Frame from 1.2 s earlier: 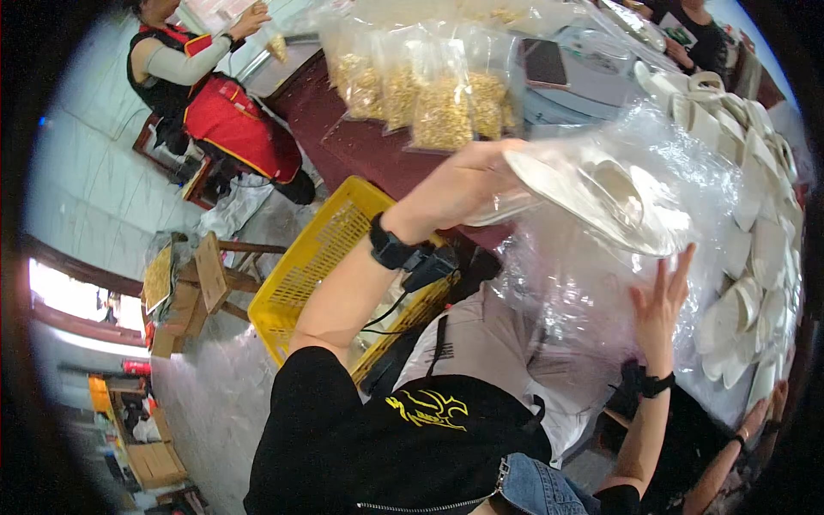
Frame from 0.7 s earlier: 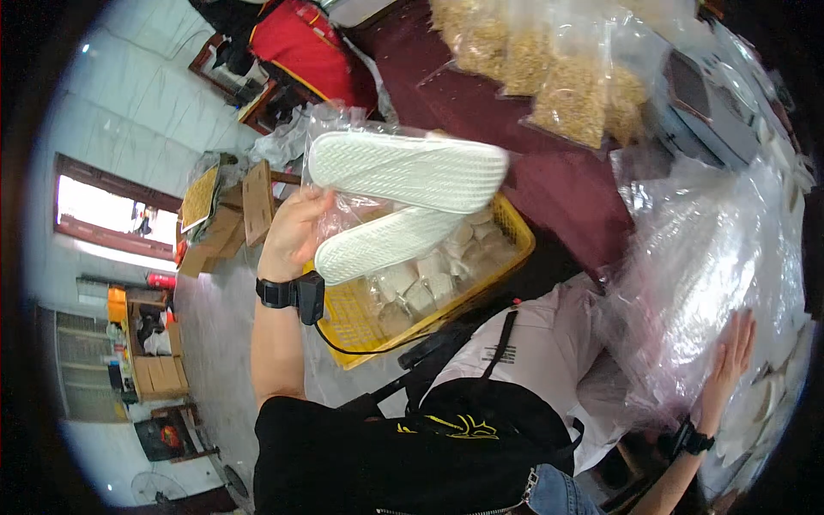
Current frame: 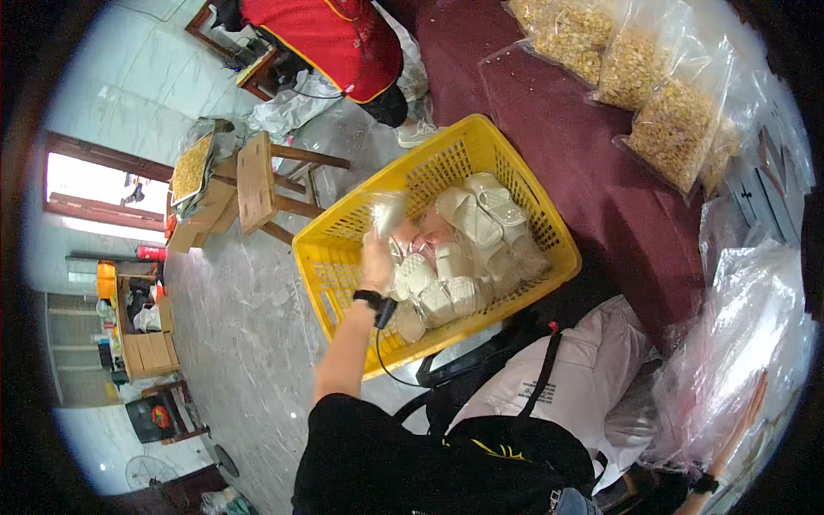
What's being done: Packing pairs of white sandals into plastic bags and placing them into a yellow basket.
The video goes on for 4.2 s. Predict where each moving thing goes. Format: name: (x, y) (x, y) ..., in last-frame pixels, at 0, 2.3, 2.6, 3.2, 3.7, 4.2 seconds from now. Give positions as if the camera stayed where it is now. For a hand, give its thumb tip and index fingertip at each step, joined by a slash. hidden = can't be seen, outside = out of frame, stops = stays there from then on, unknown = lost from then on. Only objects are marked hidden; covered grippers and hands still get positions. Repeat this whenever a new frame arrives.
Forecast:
bagged pair of white sandals: (390, 225) hidden hidden hidden hidden outside
clear plastic bag: (734, 348) (734, 348) (734, 348) (734, 348) (748, 355) (755, 356)
left hand: (378, 243)/(376, 229) (681, 378)/(715, 354) (672, 371)/(708, 341) (679, 378)/(717, 355) (711, 372)/(734, 364) (739, 384)/(746, 364)

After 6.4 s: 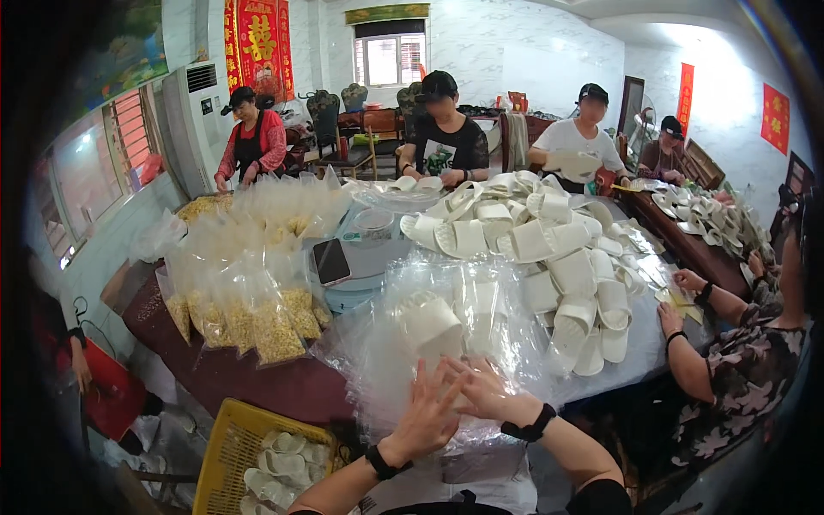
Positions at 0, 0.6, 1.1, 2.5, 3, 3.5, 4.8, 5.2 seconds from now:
pair of white sandals: (457, 324) (462, 342) (462, 342) (450, 340) (453, 335) (455, 348) (455, 348) (465, 349)
clear plastic bag: (457, 337) (458, 354) (456, 359) (448, 347) (451, 342) (450, 356) (452, 347) (458, 342)
left hand: (459, 420)/(463, 375) (394, 420)/(423, 407) (405, 429)/(426, 421) (439, 418)/(439, 387) (419, 393)/(420, 381) (389, 410)/(404, 399) (395, 377)/(391, 392) (419, 399)/(432, 382)
right hand: (468, 413)/(450, 381) (544, 418)/(531, 405) (548, 403)/(526, 391) (489, 320)/(491, 285) (495, 327)/(490, 301) (546, 427)/(513, 410) (527, 402)/(533, 408) (523, 397)/(529, 392)

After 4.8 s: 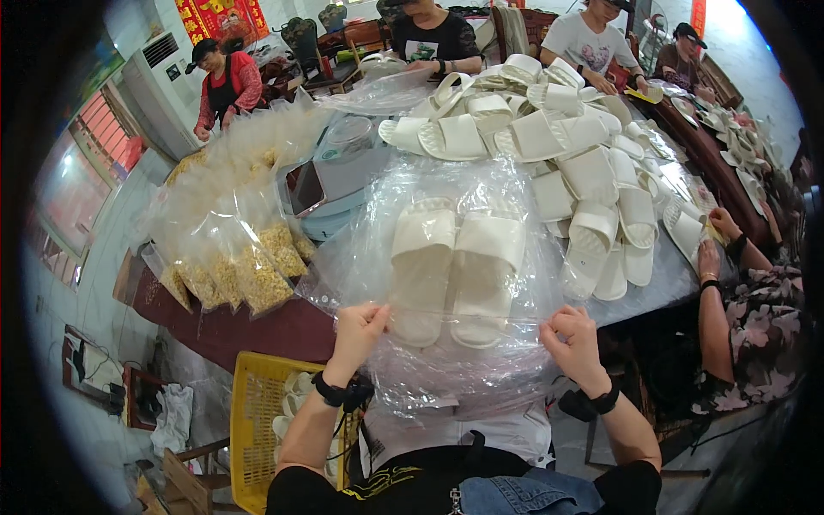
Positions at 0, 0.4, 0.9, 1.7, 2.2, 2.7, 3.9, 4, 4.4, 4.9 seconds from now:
pair of white sandals: (455, 273) (464, 270) (478, 256) (375, 225) (207, 378) (244, 483) (309, 469) (296, 472) hidden hidden
clear plastic bag: (455, 264) (463, 258) (474, 251) (370, 231) (209, 379) (246, 481) (315, 469) (301, 473) hidden hidden
left hand: (389, 307)/(388, 324) (418, 331)/(428, 312) (485, 339)/(498, 295) (333, 251)/(357, 229) (170, 415)/(192, 385) (224, 482)/(230, 474) (318, 486)/(311, 483) (309, 474)/(295, 468) (296, 386)/(292, 368) (446, 332)/(444, 285)
right hand: (540, 332)/(546, 340) (536, 323)/(542, 318) (556, 307)/(552, 294) (509, 319)/(488, 285) (516, 296)/(499, 265) (521, 285)/(505, 253) (596, 275)/(580, 248) (535, 285)/(515, 251) (498, 306)/(473, 272) (493, 254)/(479, 222)

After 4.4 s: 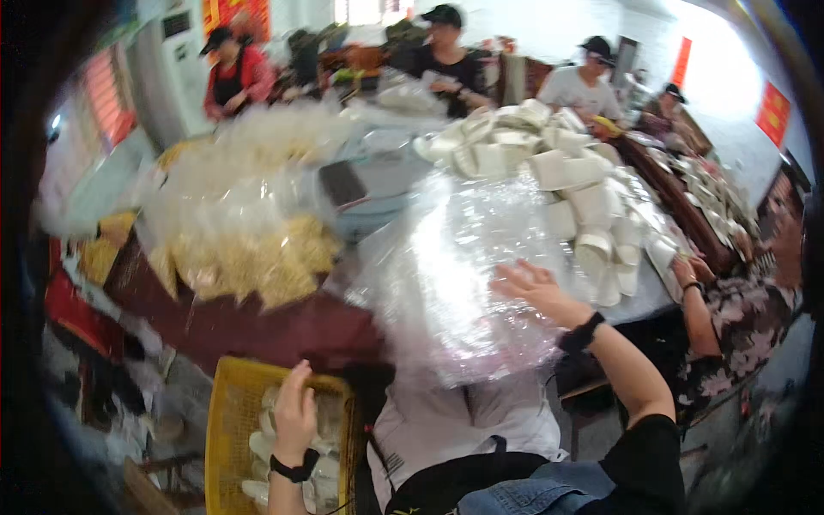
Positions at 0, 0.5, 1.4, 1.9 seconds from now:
pair of white sandals: hidden hidden (596, 179) (580, 170)
left hand: (308, 394)/(306, 373) (476, 335)/(478, 290) (473, 340)/(455, 318) (466, 347)/(459, 320)
right hand: (513, 315)/(494, 283) (515, 267)/(505, 237) (611, 198)/(608, 195) (597, 174)/(594, 169)

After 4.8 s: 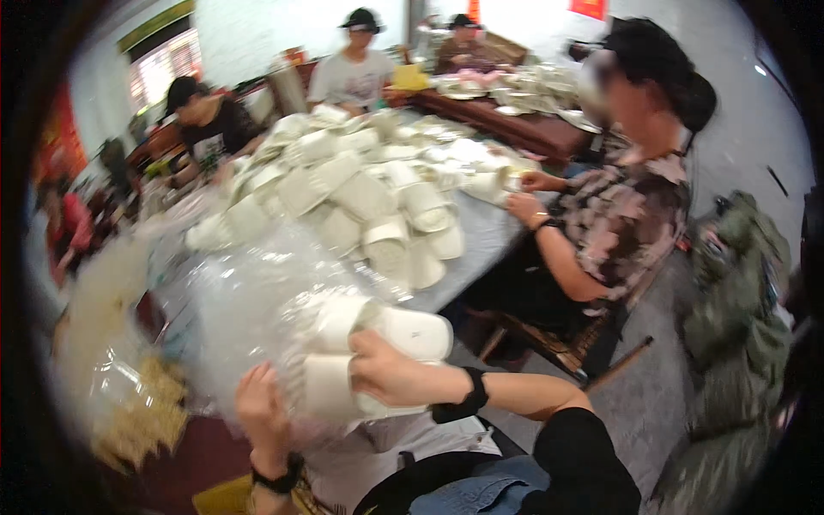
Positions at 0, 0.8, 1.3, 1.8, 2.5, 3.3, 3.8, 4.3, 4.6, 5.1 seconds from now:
pair of white sandals: (360, 354) (315, 319) (306, 307) (267, 284) (298, 309) (298, 309) (298, 309) (298, 316) (297, 311) (280, 310)
clear plastic bag: (270, 322) (275, 319) (317, 309) (281, 328) (306, 322) (307, 322) (300, 315) (297, 309) (296, 306) (285, 305)
left hand: (271, 385)/(273, 373) (307, 376)/(298, 343) (301, 367)/(311, 329) (334, 383)/(343, 350) (320, 400)/(311, 366) (317, 420)/(317, 393) (299, 400)/(301, 398) (287, 385)/(272, 359) (347, 373)/(335, 331) (314, 347)/(285, 311)
right hand: (361, 387)/(357, 375) (320, 345)/(303, 339) (290, 354)/(284, 340) (254, 314)/(256, 298) (405, 314)/(374, 303) (422, 323)/(379, 318) (416, 327)/(393, 325) (372, 306)/(381, 295) (370, 297)/(371, 281) (325, 303)/(306, 282)

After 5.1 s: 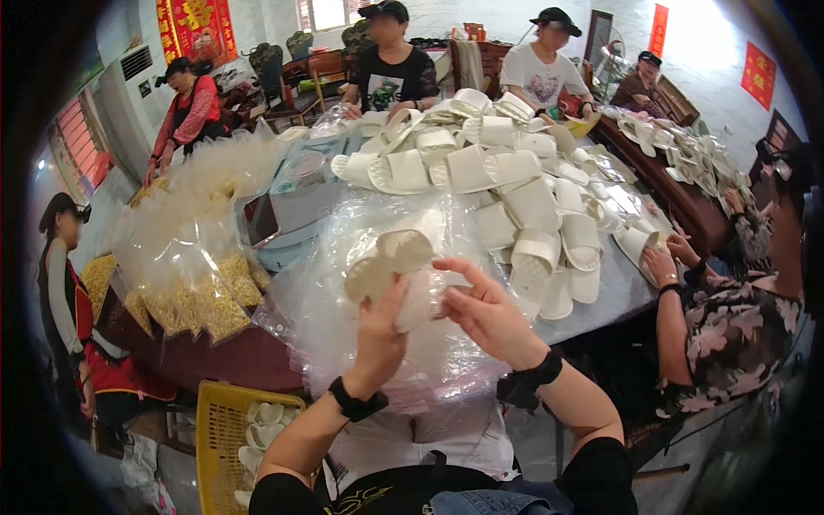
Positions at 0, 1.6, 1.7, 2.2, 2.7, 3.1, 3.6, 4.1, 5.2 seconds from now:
pair of white sandals: (397, 277) (176, 449) (178, 454) (220, 504) (255, 431) (294, 411) (294, 416) (275, 421) hidden
clear plastic bag: (402, 273) (173, 446) (175, 451) (217, 504) (257, 431) (296, 411) (296, 416) (277, 421) hidden
left hand: (410, 324)/(401, 279) (157, 463)/(165, 450) (160, 467)/(167, 456) (203, 508)/(207, 501) (267, 453)/(252, 439) (345, 428)/(324, 413) (334, 417)/(331, 408) (313, 412)/(310, 408) (360, 347)/(362, 299)
right hand: (451, 294)/(438, 264) (461, 320)/(420, 292) (461, 320)/(419, 293) (477, 308)/(422, 288) (481, 303)/(429, 284) (468, 310)/(430, 291) (465, 316)/(434, 295) (443, 327)/(415, 308) (511, 308)/(507, 283)

